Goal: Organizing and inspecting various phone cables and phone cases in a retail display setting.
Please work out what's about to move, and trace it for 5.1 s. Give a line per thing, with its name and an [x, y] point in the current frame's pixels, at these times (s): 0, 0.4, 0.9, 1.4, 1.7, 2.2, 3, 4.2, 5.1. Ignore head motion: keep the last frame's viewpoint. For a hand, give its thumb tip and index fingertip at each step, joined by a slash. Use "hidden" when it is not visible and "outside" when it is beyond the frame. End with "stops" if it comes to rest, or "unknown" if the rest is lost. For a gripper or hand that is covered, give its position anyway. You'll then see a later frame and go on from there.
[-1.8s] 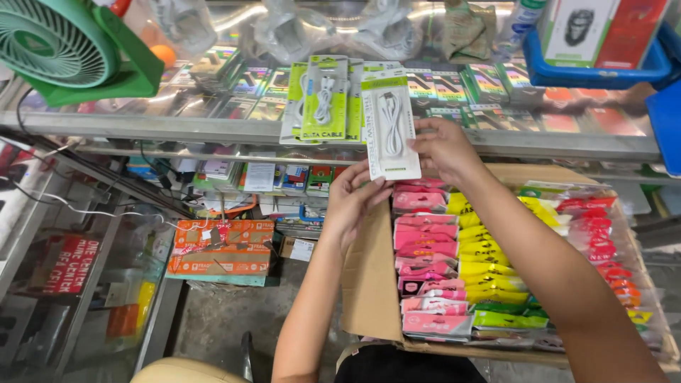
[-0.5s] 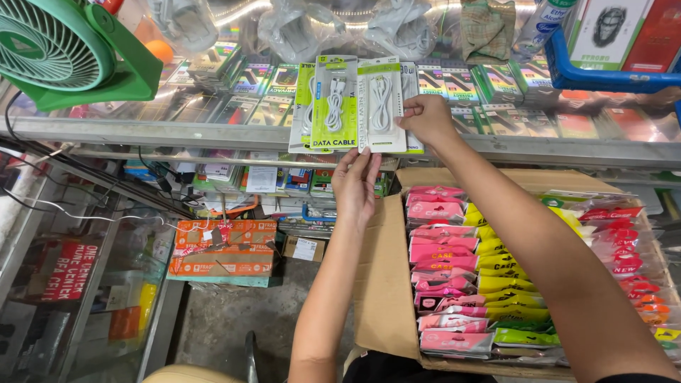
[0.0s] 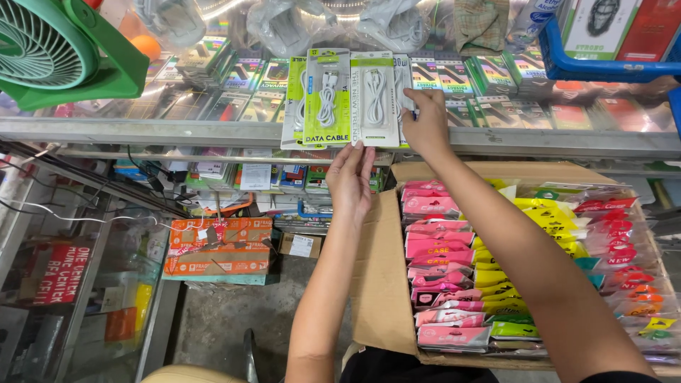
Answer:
white cable pack with green header: [375, 99] [374, 98] [373, 98] [372, 98] [371, 98] [369, 98] [381, 98] [386, 99] [393, 94]
left hand: [357, 147]/[356, 142] [355, 147]/[356, 143] [353, 147]/[352, 145] [352, 148]/[351, 145] [352, 147]/[350, 145] [352, 148]/[350, 145] [365, 147]/[364, 145] [374, 146]/[371, 143] [341, 148]/[312, 122]
right hand: [406, 110]/[406, 89] [404, 114]/[403, 93] [400, 118]/[398, 94] [396, 121]/[394, 97] [396, 123]/[392, 100] [399, 123]/[394, 100] [404, 116]/[398, 97] [408, 123]/[411, 99] [357, 142]/[349, 118]

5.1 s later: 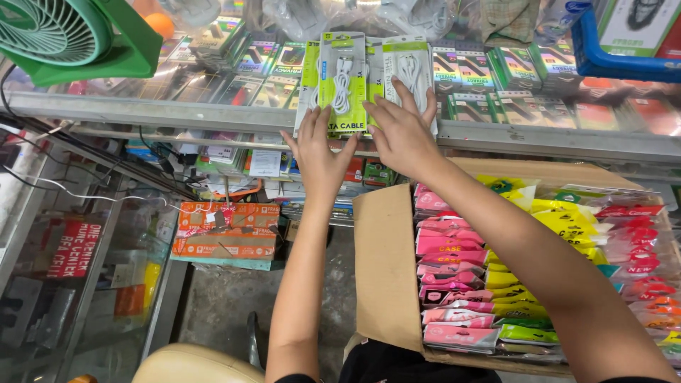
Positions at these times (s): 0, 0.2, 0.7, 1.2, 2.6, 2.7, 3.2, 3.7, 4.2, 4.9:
white Alibaba USB cable pack: hidden hidden hidden hidden [609, 188] [617, 186] [677, 197] [556, 258] [539, 262] [540, 279]
left hand: [356, 137]/[327, 108] [359, 138]/[333, 107] [353, 132]/[331, 110] [423, 149]/[390, 119] [589, 186]/[611, 175] [606, 182]/[629, 168] outside [569, 286]/[537, 213] [549, 280]/[521, 227] [561, 311]/[511, 220]
right hand: [373, 131]/[366, 105] [367, 133]/[363, 115] [372, 138]/[363, 119] [473, 166]/[481, 153] [635, 185]/[638, 179] [645, 180]/[649, 173] [657, 240]/[678, 201] [582, 295]/[578, 235] [559, 285]/[555, 246] [564, 316]/[559, 254]

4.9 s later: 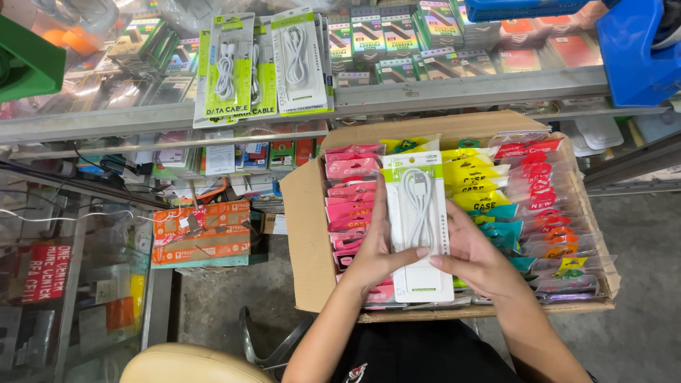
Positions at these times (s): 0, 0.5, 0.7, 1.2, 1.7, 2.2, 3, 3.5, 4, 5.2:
white Alibaba USB cable pack: [418, 227] [419, 222] [419, 221] [426, 251] [423, 268] [425, 265] [422, 259] [414, 245] [411, 237] [408, 240]
left hand: [425, 251]/[380, 176] [419, 223]/[385, 179] [424, 240]/[386, 178] [427, 275]/[409, 195] [433, 255]/[411, 209] [433, 261]/[421, 210] [400, 217]/[411, 201] [390, 208]/[403, 193] [395, 214]/[396, 194] [383, 212]/[391, 194]
right hand: [431, 255]/[429, 200] [428, 240]/[434, 208] [433, 236]/[438, 212] [448, 216]/[458, 164] [452, 194]/[449, 176] [452, 199]/[448, 172] [456, 240]/[431, 245] [449, 266]/[429, 273] [420, 253]/[425, 240] [425, 254]/[429, 236]

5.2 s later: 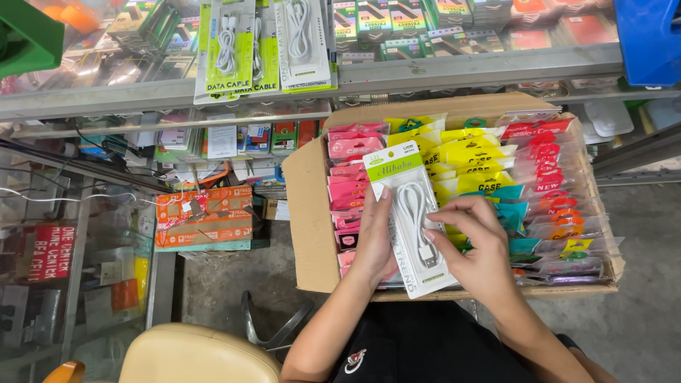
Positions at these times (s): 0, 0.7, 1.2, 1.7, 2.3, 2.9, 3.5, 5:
white Alibaba USB cable pack: [411, 219] [406, 220] [391, 222] [319, 189] [259, 98] [254, 81] [260, 83] [257, 60]
left hand: [386, 191]/[394, 174] [374, 197]/[383, 180] [360, 195]/[371, 172] [284, 168]/[296, 145] [262, 172]/[257, 145] [244, 139]/[248, 121] [246, 141]/[251, 122] [244, 114]/[248, 100]
right hand: [427, 234]/[432, 215] [451, 253]/[441, 223] [436, 252]/[425, 220] [369, 245]/[356, 231] [296, 148]/[290, 138] [280, 126]/[275, 119] [282, 128]/[278, 121] [315, 56]/[321, 58]

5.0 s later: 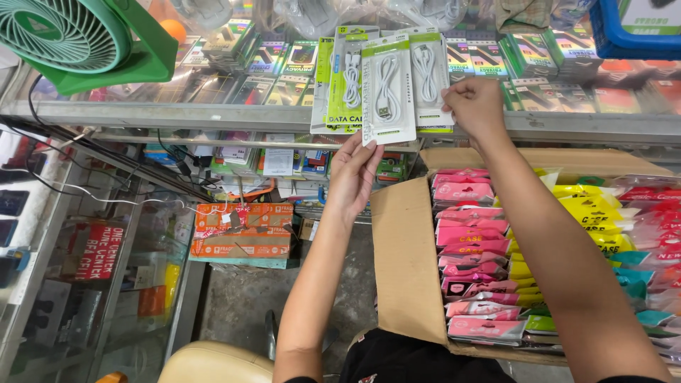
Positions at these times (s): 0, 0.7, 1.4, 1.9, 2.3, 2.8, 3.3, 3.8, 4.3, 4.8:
white Alibaba USB cable pack: [388, 90] [389, 89] [386, 81] stops
left hand: [370, 144]/[372, 129] [374, 139]/[376, 125] [368, 131]/[369, 132] [368, 129]/[368, 129] [365, 128]/[367, 127] [378, 136]/[376, 134] [401, 138]/[402, 135] [396, 133]/[402, 132] [395, 145]/[399, 144] [371, 131]/[379, 107]
right hand: [443, 91]/[446, 93] [447, 92]/[447, 93] [443, 94]/[445, 98] [442, 103]/[446, 85] [446, 103]/[448, 87] [445, 102]/[447, 86] [447, 103]/[448, 87] [446, 102]/[447, 89] [447, 103]/[449, 92] [454, 104]/[452, 91]

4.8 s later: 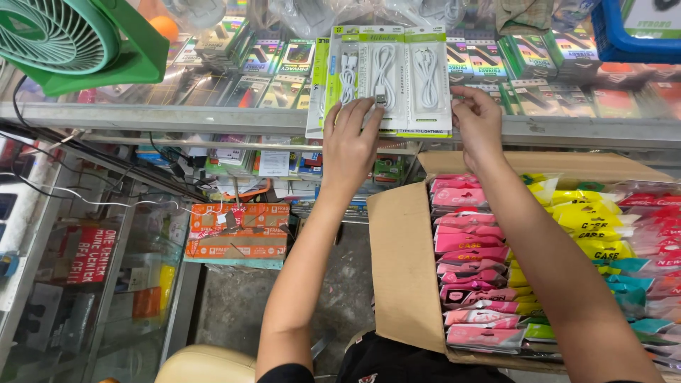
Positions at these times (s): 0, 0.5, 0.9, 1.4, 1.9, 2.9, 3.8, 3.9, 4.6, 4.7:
30W Type-C to Lightning cable pack: hidden hidden hidden hidden hidden hidden [663, 195] [663, 196] outside [675, 184]
left hand: [371, 132]/[379, 107] [374, 127]/[383, 110] [375, 127]/[381, 108] [387, 137]/[389, 115] [543, 226]/[548, 214] [613, 154]/[612, 143] [631, 194]/[632, 194] [632, 197]/[630, 196] outside [666, 155]/[645, 127]
right hand: [454, 104]/[453, 91] [448, 102]/[447, 89] [448, 99]/[447, 89] [467, 96]/[462, 89] [621, 186]/[619, 181] outside [679, 194]/outside outside outside [666, 243]/[680, 195]

